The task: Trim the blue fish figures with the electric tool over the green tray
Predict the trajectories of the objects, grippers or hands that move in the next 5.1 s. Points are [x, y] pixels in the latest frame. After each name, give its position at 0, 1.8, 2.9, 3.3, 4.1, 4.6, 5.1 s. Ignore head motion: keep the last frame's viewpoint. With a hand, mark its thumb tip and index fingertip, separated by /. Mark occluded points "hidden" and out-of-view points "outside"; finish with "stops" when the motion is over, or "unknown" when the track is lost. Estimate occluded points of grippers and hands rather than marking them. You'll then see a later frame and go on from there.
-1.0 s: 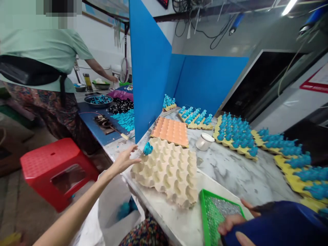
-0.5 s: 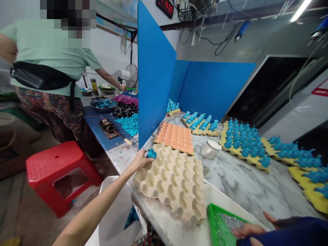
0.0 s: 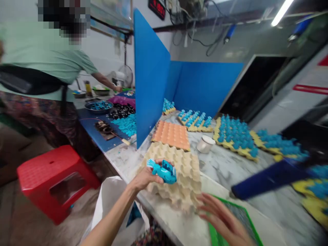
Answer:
blue plastic toy figure: [163, 172] [169, 188] [198, 202] [201, 199] [205, 225] [206, 223] [202, 206]
left hand: [165, 184]/[169, 171] [168, 194]/[176, 190] [192, 196]/[201, 203] [199, 203]/[199, 197] [189, 219]/[205, 217] [208, 223]/[203, 211] [201, 206]/[194, 202]
right hand: [202, 209]/[198, 193] [174, 203]/[175, 192] [229, 233]/[223, 222] [203, 215]/[207, 198] [214, 244]/[204, 220] [209, 231]/[202, 216] [206, 210]/[205, 205]

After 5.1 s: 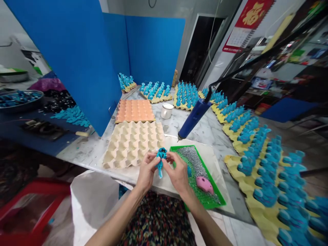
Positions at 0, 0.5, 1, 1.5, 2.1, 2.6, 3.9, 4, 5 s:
left hand: [160, 158]/[156, 158] [156, 155]/[155, 155] [159, 156]/[160, 151] [159, 157]/[158, 150] [159, 158]/[160, 154] [162, 161]/[157, 150] [158, 162]/[158, 153] [157, 161]/[158, 155] [162, 165]/[161, 156]
right hand: [165, 159]/[164, 155] [163, 159]/[161, 158] [166, 155]/[162, 154] [169, 150]/[165, 149] [167, 154]/[162, 153] [168, 160]/[162, 150] [171, 163]/[162, 155] stops

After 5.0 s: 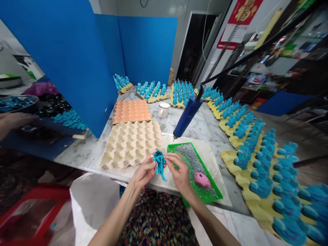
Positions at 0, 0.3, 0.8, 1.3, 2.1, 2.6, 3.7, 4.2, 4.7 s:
blue plastic toy figure: [159, 162] [158, 161] [151, 158] [147, 157] [151, 159] [153, 157] [155, 159] [156, 160] [159, 164]
left hand: [158, 163]/[158, 155] [155, 162]/[155, 156] [149, 158]/[149, 151] [144, 157]/[147, 152] [150, 159]/[153, 152] [151, 155]/[155, 151] [152, 157]/[157, 154] [153, 158]/[156, 155] [157, 164]/[159, 157]
right hand: [168, 160]/[163, 158] [172, 161]/[167, 156] [185, 168]/[180, 162] [184, 166]/[188, 166] [156, 154]/[153, 158] [160, 149]/[155, 153] [161, 151]/[158, 155] [162, 153]/[158, 157] [163, 158]/[166, 159]

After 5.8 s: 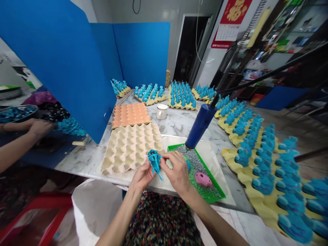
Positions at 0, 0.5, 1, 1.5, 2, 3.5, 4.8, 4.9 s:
blue plastic toy figure: [154, 161] [155, 162] [156, 161] [155, 161] [153, 159] [150, 165] [153, 169] [153, 169]
blue toy shell half: [188, 165] [188, 165] [188, 165] [188, 165] [188, 165] [141, 162] [138, 168] [138, 168]
left hand: [155, 161]/[154, 152] [155, 162]/[154, 154] [155, 161]/[155, 153] [155, 162]/[149, 161] [152, 160]/[152, 151] [149, 162]/[148, 153] [153, 164]/[154, 156] [153, 164]/[154, 156]
right hand: [163, 159]/[161, 160] [166, 157]/[166, 163] [167, 158]/[164, 165] [162, 160]/[160, 165] [170, 160]/[167, 155] [160, 161]/[157, 152] [158, 165]/[157, 156] [158, 165]/[157, 156]

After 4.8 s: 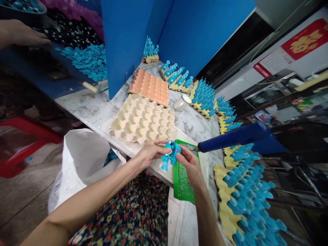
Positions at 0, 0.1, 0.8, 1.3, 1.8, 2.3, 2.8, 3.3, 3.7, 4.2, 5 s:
blue plastic toy figure: [168, 154] [168, 155] [170, 157] [172, 157] [174, 153] [174, 150] [177, 149] [176, 146] [179, 150] [162, 142] [170, 135]
blue toy shell half: [175, 152] [175, 152] [176, 152] [177, 152] [178, 149] [178, 148] [180, 149] [180, 144] [185, 148] [166, 140] [178, 136]
left hand: [173, 151]/[171, 143] [174, 151]/[171, 143] [176, 151]/[172, 146] [177, 151]/[173, 144] [180, 152]/[175, 141] [176, 157]/[174, 140] [176, 156]/[177, 143] [176, 152]/[175, 131] [167, 157]/[166, 136] [165, 149]/[165, 134] [172, 142]/[171, 129]
right hand: [176, 154]/[175, 145] [176, 153]/[175, 145] [177, 153]/[174, 149] [178, 152]/[176, 149] [178, 152]/[179, 146] [177, 155]/[180, 143] [179, 156]/[179, 144] [179, 144]/[177, 138] [187, 154]/[185, 141] [165, 146]/[165, 137] [179, 132]/[176, 143]

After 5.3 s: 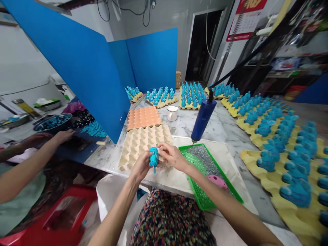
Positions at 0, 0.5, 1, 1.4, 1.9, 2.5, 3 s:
blue plastic toy figure: [154, 157] [153, 156] [152, 150] [151, 150] [148, 152] [153, 151] [158, 148]
blue toy shell half: [154, 155] [154, 154] [153, 149] [151, 148] [149, 150] [153, 149] [158, 147]
left hand: [154, 153]/[156, 152] [154, 153]/[156, 152] [151, 147]/[153, 147] [149, 146]/[151, 147] [147, 147]/[150, 145] [150, 146]/[155, 146] [155, 146]/[159, 145]
right hand: [159, 150]/[158, 150] [157, 143]/[160, 153] [169, 151]/[168, 155] [169, 154]/[168, 159] [168, 156]/[168, 161] [157, 158]/[154, 144] [157, 151]/[156, 144]

